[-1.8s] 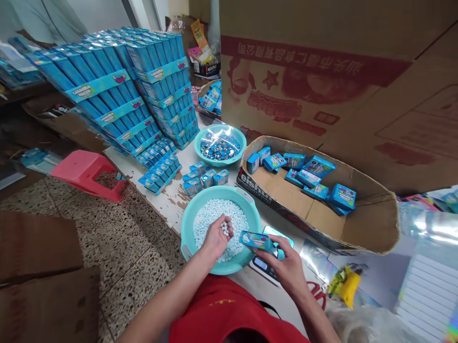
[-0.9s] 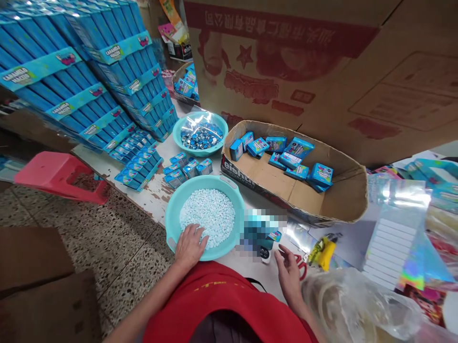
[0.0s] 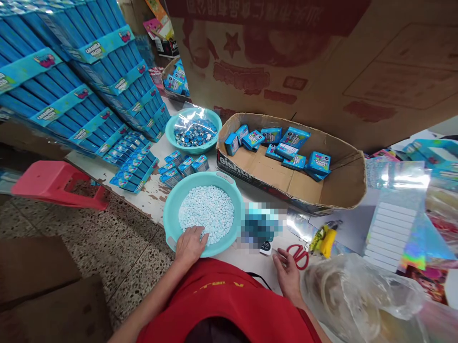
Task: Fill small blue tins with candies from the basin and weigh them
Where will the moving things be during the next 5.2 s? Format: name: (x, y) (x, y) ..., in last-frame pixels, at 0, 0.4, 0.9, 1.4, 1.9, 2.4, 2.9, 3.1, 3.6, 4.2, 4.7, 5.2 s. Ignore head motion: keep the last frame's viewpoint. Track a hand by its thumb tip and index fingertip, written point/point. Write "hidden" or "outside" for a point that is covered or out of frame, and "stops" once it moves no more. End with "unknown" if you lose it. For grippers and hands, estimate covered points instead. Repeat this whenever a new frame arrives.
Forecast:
small blue candy tin: (263, 227) (263, 227) (263, 227) (266, 224) (263, 217) (234, 218) (241, 219) (272, 227) (288, 235) (306, 244) (308, 254) (306, 254)
small blue candy tin: (232, 144) (232, 144) (232, 144) (232, 144) (232, 144) (232, 144) (232, 144) (232, 144) (234, 140) (240, 138) (273, 214) (269, 217)
left hand: (206, 233)/(204, 229) (206, 234)/(204, 234) (210, 232)/(210, 227) (214, 232)/(214, 223) (215, 224)/(216, 220) (214, 199)/(222, 201) (221, 207)/(221, 203) (215, 210)/(216, 202) (240, 137)/(237, 135) (236, 146)/(234, 131) (272, 224)/(268, 212) (261, 227)/(262, 201)
right hand: (275, 254)/(278, 250) (276, 255)/(278, 252) (275, 244)/(285, 234) (265, 231)/(277, 218) (267, 226)/(272, 220) (237, 224)/(239, 214) (246, 228)/(250, 218) (268, 236)/(272, 227) unknown

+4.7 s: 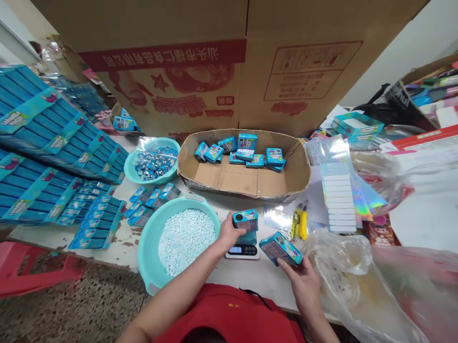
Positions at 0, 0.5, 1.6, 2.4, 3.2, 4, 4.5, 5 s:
small blue candy tin: (281, 250) (280, 250) (274, 251) (276, 254) (269, 240) (274, 272) stops
small blue candy tin: (245, 221) (242, 226) (242, 226) (244, 227) (218, 174) (244, 226) (241, 229) (241, 229)
left hand: (247, 232)/(241, 220) (237, 238)/(232, 212) (215, 263)/(211, 250) (244, 236)/(244, 211) (219, 178)/(214, 165) (242, 236)/(244, 219) (217, 236)/(215, 226) (223, 250)/(218, 230)
right hand: (279, 258)/(287, 251) (279, 258)/(286, 251) (273, 257)/(279, 250) (275, 260)/(282, 254) (266, 246)/(273, 239) (275, 279)/(280, 273) (278, 286)/(284, 274) (278, 286)/(283, 278)

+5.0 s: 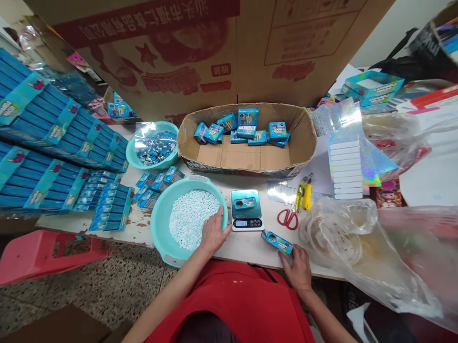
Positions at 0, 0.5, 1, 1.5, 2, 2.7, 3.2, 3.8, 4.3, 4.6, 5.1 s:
small blue candy tin: (276, 242) (276, 241) (274, 239) (277, 241) (276, 242) (249, 203) stops
small blue candy tin: (245, 203) (245, 203) (249, 177) (229, 153) stops
left hand: (228, 224)/(222, 206) (233, 216)/(223, 198) (248, 184)/(249, 170) (222, 196)/(222, 189) (198, 254)/(199, 252) (199, 251)/(198, 246) (199, 251)/(199, 246) (199, 251)/(198, 247) (199, 250)/(197, 246) (199, 250)/(198, 247) (207, 238)/(209, 233)
right hand: (282, 251)/(286, 245) (282, 251)/(288, 242) (283, 251)/(288, 241) (281, 252)/(288, 241) (275, 246)/(279, 239) (253, 217)/(260, 202) (257, 234)/(261, 222) (264, 244)/(269, 243) stops

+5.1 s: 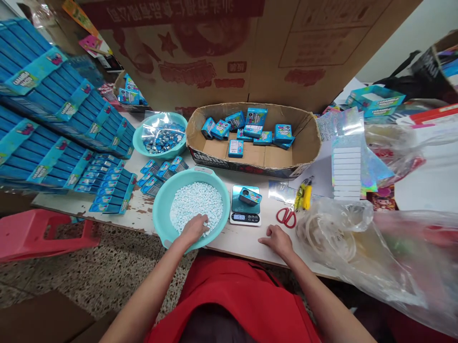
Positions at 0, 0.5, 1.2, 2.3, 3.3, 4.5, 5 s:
small blue candy tin: (250, 197) (250, 197) (249, 196) (245, 200) (272, 228) (274, 241) (274, 239)
small blue candy tin: (235, 149) (235, 149) (235, 149) (239, 145) (243, 181) (247, 194) (247, 194)
left hand: (207, 228)/(209, 223) (199, 212)/(199, 216) (241, 190)/(248, 190) (237, 150)/(243, 135) (241, 182)/(247, 168) (225, 200)/(226, 189) (214, 222)/(210, 206)
right hand: (261, 239)/(268, 236) (265, 231)/(267, 230) (265, 225)/(265, 228) (266, 224)/(266, 227) (271, 228)/(275, 222) (272, 240)/(282, 234) (270, 240)/(280, 235)

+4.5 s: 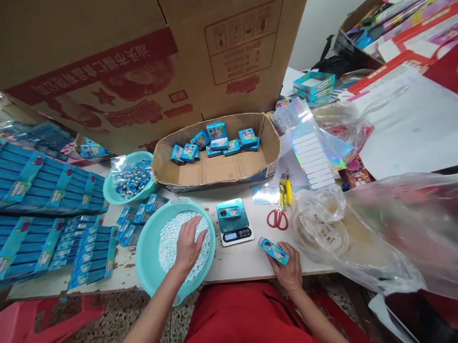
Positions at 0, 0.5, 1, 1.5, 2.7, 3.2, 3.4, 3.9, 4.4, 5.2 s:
small blue candy tin: (230, 212) (230, 212) (210, 215) (191, 270) (192, 265) (191, 263) (193, 263) (188, 241) (228, 208) (230, 208)
left hand: (205, 230)/(203, 218) (201, 257)/(191, 242) (212, 221)/(205, 211) (190, 270)/(185, 261) (189, 266)/(183, 257) (189, 265)/(182, 256) (192, 264)/(185, 255) (188, 243)/(178, 232) (231, 212)/(228, 201) (234, 210)/(230, 199)
right hand: (271, 253)/(278, 241) (269, 253)/(277, 243) (268, 275)/(268, 268) (241, 252)/(237, 243) (241, 253)/(239, 242) (240, 250)/(240, 241) (240, 251)/(239, 240) (251, 261)/(250, 250) (250, 260)/(249, 249) (247, 260)/(252, 249)

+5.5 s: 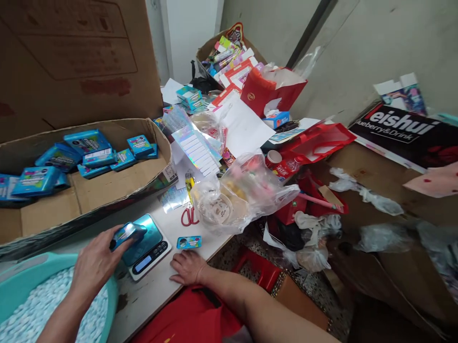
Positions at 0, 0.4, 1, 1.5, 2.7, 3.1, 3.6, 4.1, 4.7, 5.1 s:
small blue candy tin: (127, 236) (127, 235) (130, 237) (128, 246) stops
left hand: (131, 236)/(126, 227) (128, 238)/(120, 228) (133, 241)/(127, 228) (108, 263)/(97, 250) (117, 327)/(100, 324) (115, 328)/(101, 327) (113, 331)/(104, 327) (110, 332)/(104, 336) (107, 337)/(102, 342) (110, 335)/(102, 342)

